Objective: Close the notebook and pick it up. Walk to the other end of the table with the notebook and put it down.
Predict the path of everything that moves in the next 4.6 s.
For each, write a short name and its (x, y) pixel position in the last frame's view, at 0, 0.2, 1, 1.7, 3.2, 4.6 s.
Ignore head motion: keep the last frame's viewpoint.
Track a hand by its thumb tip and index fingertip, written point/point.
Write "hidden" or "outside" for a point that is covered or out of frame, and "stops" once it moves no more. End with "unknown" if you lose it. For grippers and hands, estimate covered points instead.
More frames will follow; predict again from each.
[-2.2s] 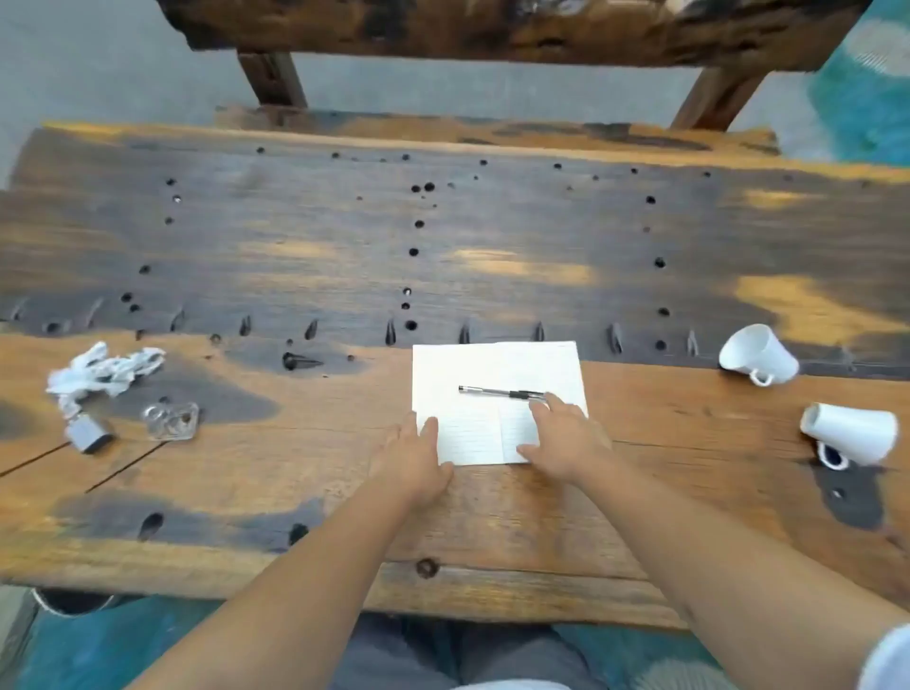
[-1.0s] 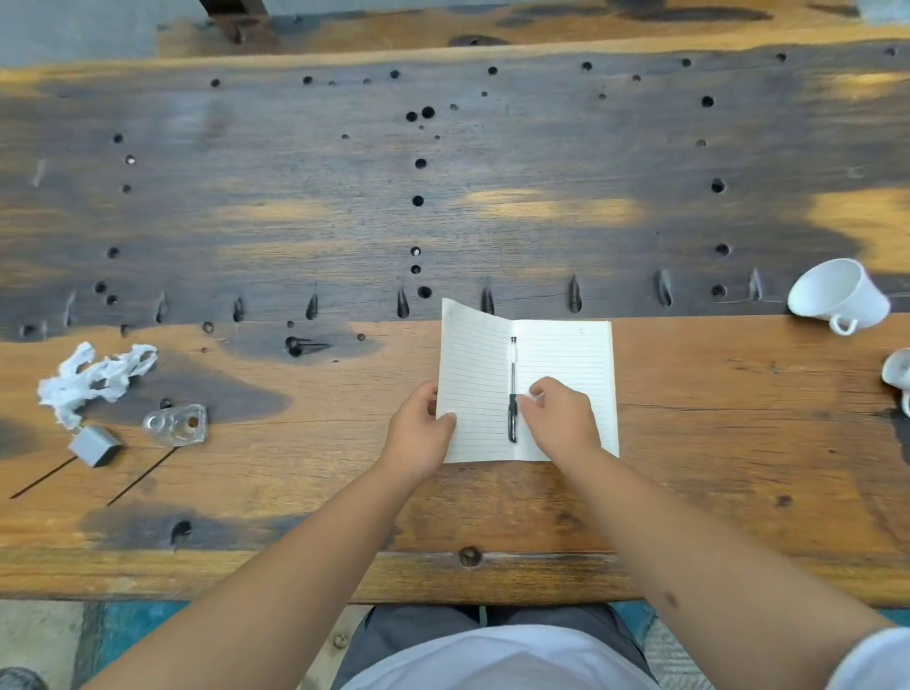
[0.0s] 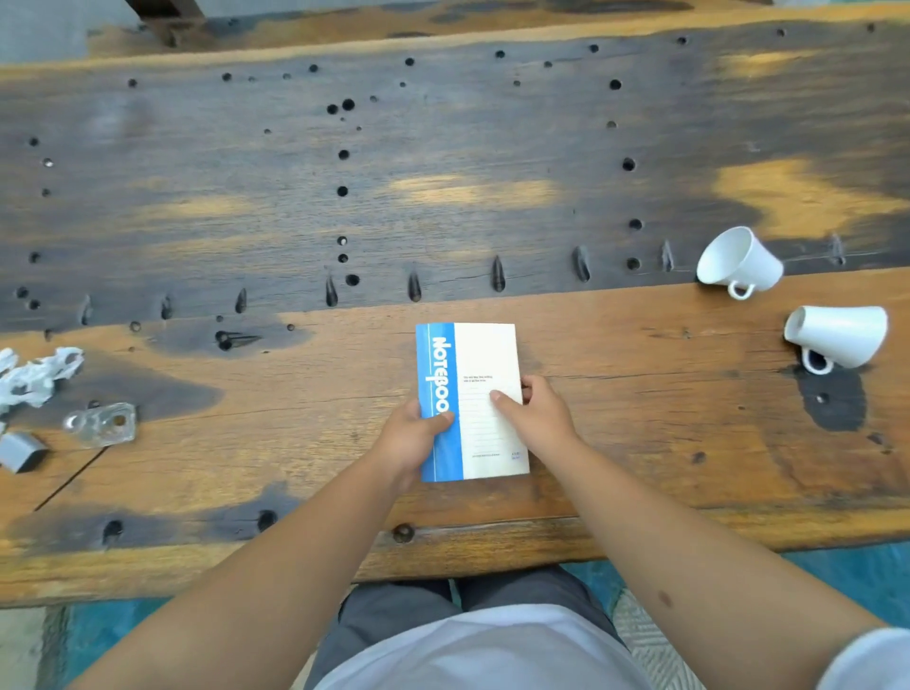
blue and white notebook: (472, 401) (457, 415) (537, 531) outside outside outside
left hand: (452, 414)/(453, 403) (430, 431)/(434, 421) (495, 536)/(504, 515) outside outside outside
right hand: (494, 392)/(512, 384) (479, 422)/(473, 406) (566, 581)/(565, 571) outside outside outside

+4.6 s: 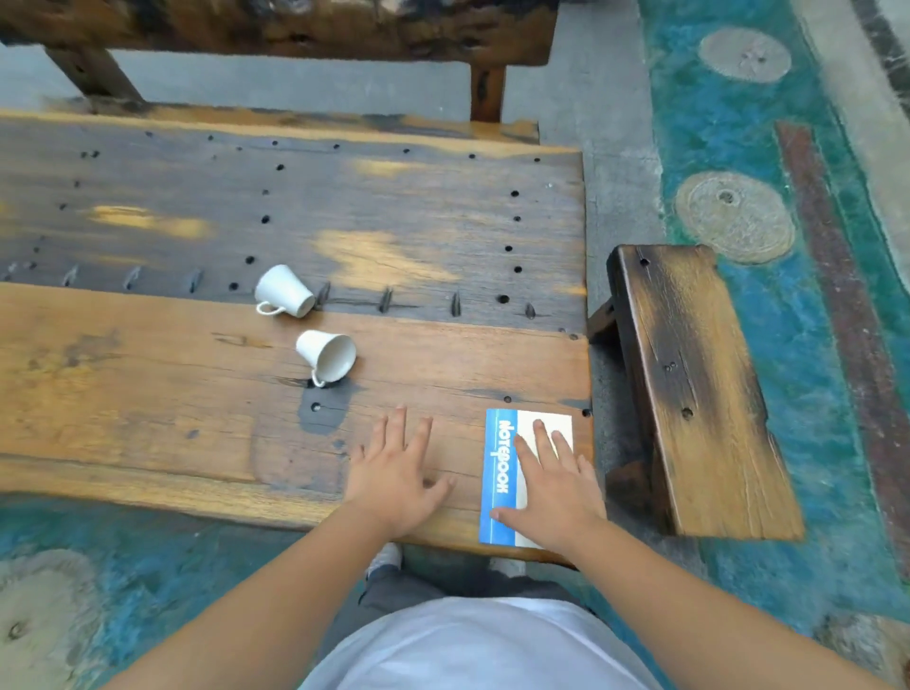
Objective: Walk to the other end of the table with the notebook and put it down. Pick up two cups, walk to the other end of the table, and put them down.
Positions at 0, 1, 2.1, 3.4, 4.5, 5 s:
blue and white notebook: (526, 477) (515, 442) stops
white cup: (284, 292) (284, 292) (287, 293) (309, 358) (283, 355) (247, 371)
white cup: (327, 356) (327, 356) (326, 352) (337, 346) (317, 346) (278, 354)
left hand: (451, 472)/(425, 411) (183, 513)/(154, 457) (255, 305)/(250, 256) (289, 369)/(304, 314) (254, 372)/(260, 309) (216, 397)/(212, 333)
right hand: (490, 506)/(518, 432) (259, 502)/(282, 421) (300, 381)/(358, 336) (306, 366)/(344, 318) (282, 364)/(328, 319) (241, 376)/(284, 329)

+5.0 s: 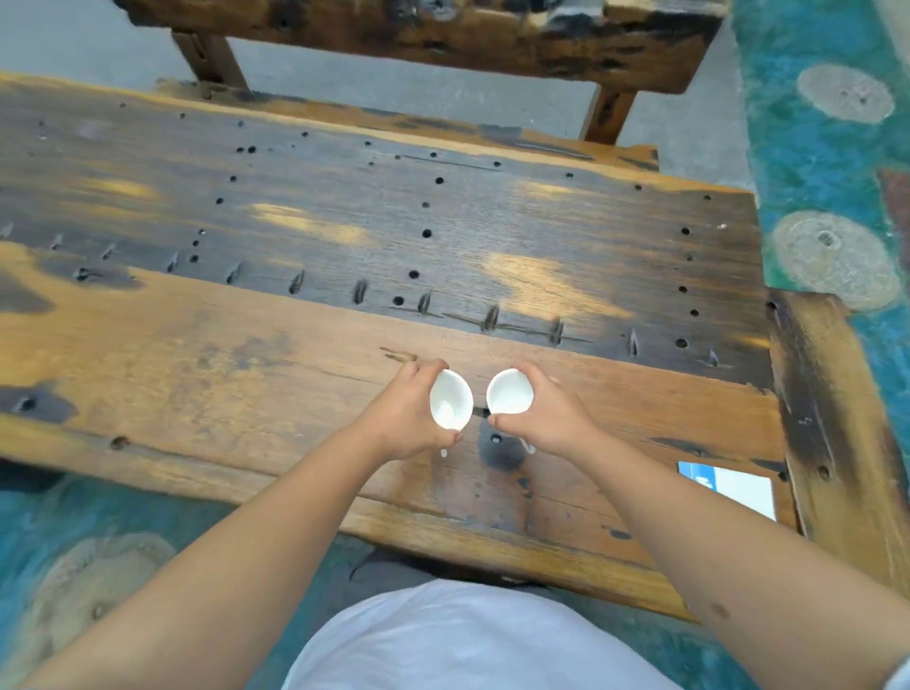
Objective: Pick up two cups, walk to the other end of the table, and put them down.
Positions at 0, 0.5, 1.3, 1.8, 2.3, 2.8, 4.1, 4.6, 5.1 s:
white cup: (449, 401) (290, 459) outside outside outside outside outside outside outside
white cup: (510, 394) (343, 421) outside outside outside outside outside outside outside
left hand: (461, 436)/(443, 364) (301, 494)/(254, 428) outside outside outside outside outside outside outside
right hand: (490, 418)/(509, 366) (320, 460)/(336, 394) outside outside outside outside outside outside outside

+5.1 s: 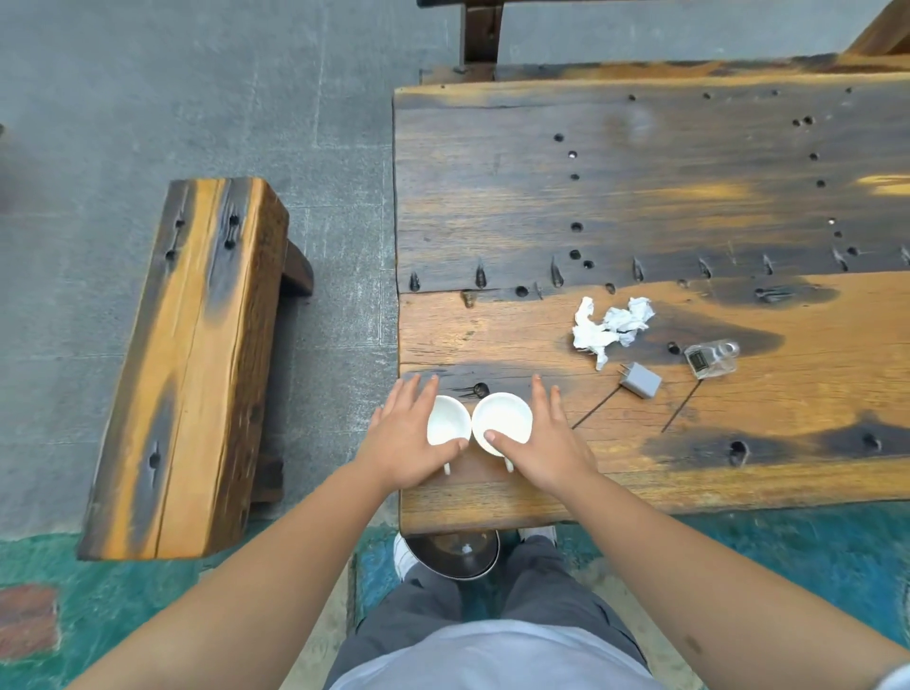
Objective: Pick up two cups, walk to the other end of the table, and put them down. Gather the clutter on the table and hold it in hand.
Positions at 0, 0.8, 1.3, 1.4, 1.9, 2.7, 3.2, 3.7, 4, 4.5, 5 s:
crumpled white tissue: (609, 327) (609, 327) (609, 327) (609, 327) (609, 327) (609, 327) (638, 314) (617, 327) (629, 360) (665, 391) (622, 535)
gray charger plug: (641, 380) (641, 380) (641, 380) (641, 380) (641, 380) (637, 384) (634, 387) (694, 386) hidden hidden hidden
small clear glass bottle: (712, 357) (712, 357) (712, 357) (712, 357) (712, 357) (712, 357) (712, 357) (712, 357) (708, 359) (698, 370) (625, 465)
thin black stick: (596, 407) (596, 407) (596, 407) (596, 407) (606, 405) (643, 350) (641, 301) (638, 341) (614, 310) (637, 333) (573, 487)
thin black stick: (681, 405) (681, 405) (681, 405) (681, 405) (682, 409) (639, 357) (640, 302) (637, 342) (612, 310) (635, 333) (571, 487)
left hand: (464, 438)/(432, 372) (553, 456)/(533, 384) (635, 411)/(593, 373) (625, 410)/(589, 381) (595, 419)/(588, 413) (647, 363)/(655, 368) (639, 322)/(619, 307) (621, 338)/(616, 329) (635, 330)/(642, 340) (674, 348)/(680, 351) (613, 496)/(615, 488)
right hand: (483, 433)/(535, 374) (575, 492)/(619, 426) (663, 428)/(670, 379) (669, 422)/(669, 382) (701, 422)/(675, 412) (644, 353)/(646, 352) (634, 402)/(626, 376) (685, 400)/(683, 377) (714, 360)/(723, 332) (712, 356)/(716, 351) (643, 469)/(638, 454)

